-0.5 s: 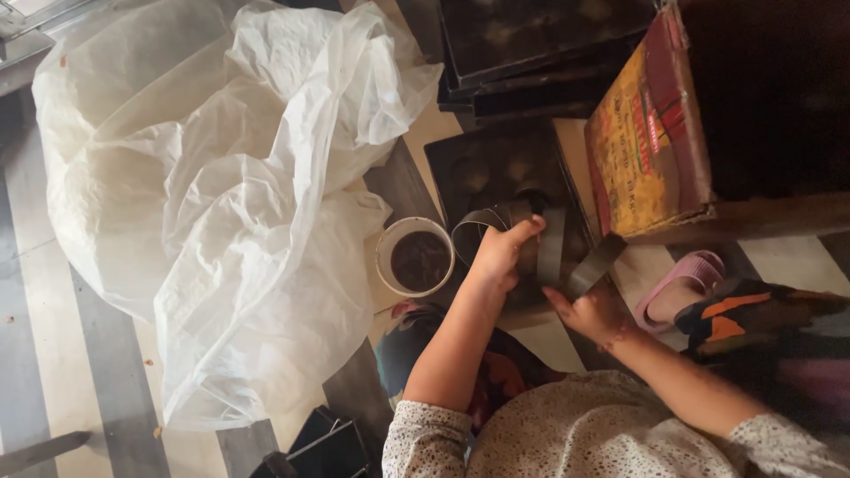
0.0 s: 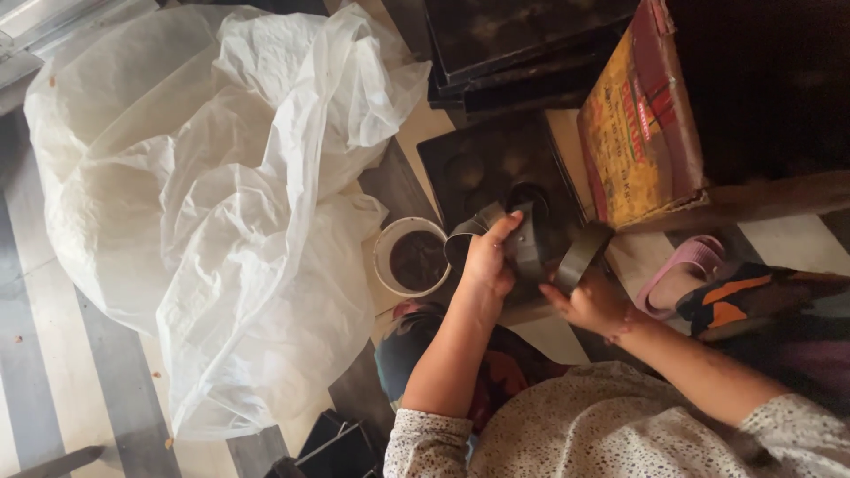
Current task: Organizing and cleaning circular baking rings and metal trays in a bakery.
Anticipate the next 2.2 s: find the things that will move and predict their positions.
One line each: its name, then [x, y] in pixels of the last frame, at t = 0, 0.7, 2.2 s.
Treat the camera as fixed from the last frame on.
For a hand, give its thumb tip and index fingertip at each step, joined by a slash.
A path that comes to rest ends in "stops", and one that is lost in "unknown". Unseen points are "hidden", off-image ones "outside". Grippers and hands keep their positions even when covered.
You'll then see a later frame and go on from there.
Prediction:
left hand: [518, 217]/[524, 215] [558, 245]/[553, 236] [550, 225]/[550, 236]
right hand: [543, 291]/[549, 276] [550, 282]/[550, 280] [547, 267]/[545, 259]

